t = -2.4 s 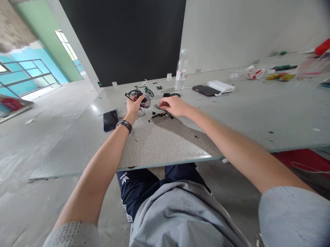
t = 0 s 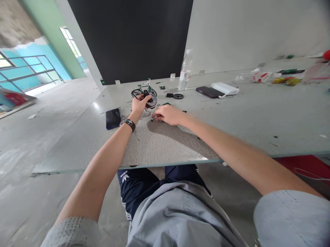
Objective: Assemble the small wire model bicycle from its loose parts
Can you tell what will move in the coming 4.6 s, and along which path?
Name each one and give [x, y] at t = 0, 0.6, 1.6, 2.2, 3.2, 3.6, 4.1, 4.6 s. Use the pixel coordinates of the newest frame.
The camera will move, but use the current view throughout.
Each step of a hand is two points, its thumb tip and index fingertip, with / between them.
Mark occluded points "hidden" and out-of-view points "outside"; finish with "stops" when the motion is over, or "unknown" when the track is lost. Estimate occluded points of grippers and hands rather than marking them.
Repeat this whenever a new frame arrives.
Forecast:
partly assembled black model bicycle frame with wheel: [147, 99] [148, 99] [148, 99] [148, 100] [151, 103] [157, 106] [157, 106] [161, 106]
left hand: [151, 95]/[149, 99] [151, 95]/[149, 99] [151, 96]/[149, 99] [152, 96]/[150, 100] [156, 99]/[152, 102] [162, 103]/[157, 107] [162, 104]/[157, 106] [167, 105]/[160, 109]
right hand: [156, 118]/[153, 119] [157, 116]/[152, 119] [175, 103]/[172, 105] [171, 107]/[168, 109] [170, 108]/[168, 110] [169, 110]/[167, 111] stops

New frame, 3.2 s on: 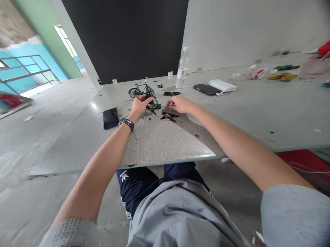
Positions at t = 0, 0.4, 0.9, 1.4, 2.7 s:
partly assembled black model bicycle frame with wheel: [149, 102] [154, 105] [155, 105] [159, 105] [164, 107]
left hand: [153, 98]/[150, 101] [159, 102]/[154, 105] [160, 102]/[155, 105] [164, 104]/[157, 107] [168, 106]/[165, 109]

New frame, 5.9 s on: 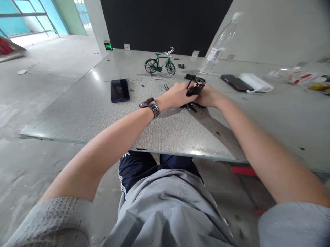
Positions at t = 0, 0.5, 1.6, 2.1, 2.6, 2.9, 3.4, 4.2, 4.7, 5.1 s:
partly assembled black model bicycle frame with wheel: [194, 88] [194, 88] [191, 89] [192, 89] [190, 89] [190, 89] [179, 86] [174, 86] stops
black model chain guard: [195, 91] [195, 91] [191, 91] [192, 91] [190, 92] [190, 92] [181, 81] [160, 141] [161, 128] [162, 122]
left hand: [196, 96]/[196, 95] [195, 96]/[194, 96] [195, 96]/[193, 95] [195, 97]/[192, 97] [194, 97]/[192, 97] [193, 97]/[192, 96] [187, 90]/[182, 91] [178, 93]/[176, 91] stops

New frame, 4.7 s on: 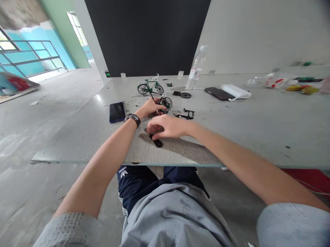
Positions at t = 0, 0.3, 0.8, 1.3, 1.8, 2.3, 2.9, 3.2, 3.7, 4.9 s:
partly assembled black model bicycle frame with wheel: [163, 104] [163, 103] [163, 102] [163, 103] [163, 102] [164, 102] [163, 102] [163, 103] [164, 102] [157, 96]
black model chain guard: [157, 141] [158, 135] [147, 136] [143, 134] [166, 98] [166, 98] [164, 98] [164, 98] [164, 96] [155, 91]
left hand: [167, 109]/[165, 106] [166, 109]/[164, 107] [167, 109]/[164, 107] [167, 109]/[165, 106] [167, 109]/[168, 106] [168, 108]/[168, 106] [168, 107]/[167, 105] [171, 106]/[168, 104] [169, 97]/[167, 103] [162, 91]/[160, 97]
right hand: [152, 141]/[150, 136] [159, 131]/[153, 134] [149, 134]/[150, 133] [147, 133]/[149, 134] [167, 101]/[169, 100] [167, 99]/[171, 100] [166, 102]/[166, 100] [164, 99]/[168, 101] [168, 97]/[169, 99] [176, 118]/[181, 114]

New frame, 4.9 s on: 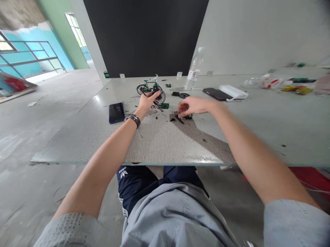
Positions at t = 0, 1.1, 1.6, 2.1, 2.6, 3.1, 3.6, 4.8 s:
right hand: [175, 118]/[179, 114] [175, 104]/[171, 107] [178, 111]/[180, 110] [183, 112]/[184, 111] [170, 101]/[171, 97] [169, 94]/[168, 93] [180, 107]/[178, 108] [172, 110]/[174, 111]

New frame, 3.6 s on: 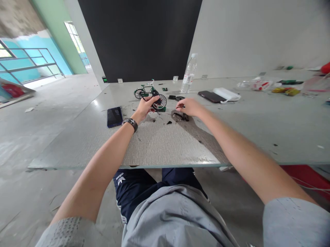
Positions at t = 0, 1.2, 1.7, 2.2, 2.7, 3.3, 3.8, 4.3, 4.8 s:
partly assembled black model bicycle frame with wheel: [157, 101] [156, 100] [157, 101] [156, 101] [155, 100] [149, 97] [149, 97] [150, 97] [156, 103]
black model chain guard: [155, 96] [154, 96] [155, 96] [154, 96] [153, 96] [147, 92] [147, 92] [147, 93] [155, 99]
left hand: [160, 95]/[159, 101] [159, 94]/[157, 99] [160, 94]/[158, 100] [159, 94]/[156, 99] [158, 94]/[155, 99] [153, 91]/[150, 97] [152, 92]/[150, 97] [153, 92]/[150, 99] [159, 97]/[156, 103]
right hand: [177, 109]/[175, 111] [169, 113]/[171, 114] [170, 115]/[172, 117] [170, 114]/[172, 115] [170, 111]/[170, 114] [153, 119]/[155, 118] [160, 113]/[161, 115] [161, 117]/[163, 120] [163, 98]/[164, 103]

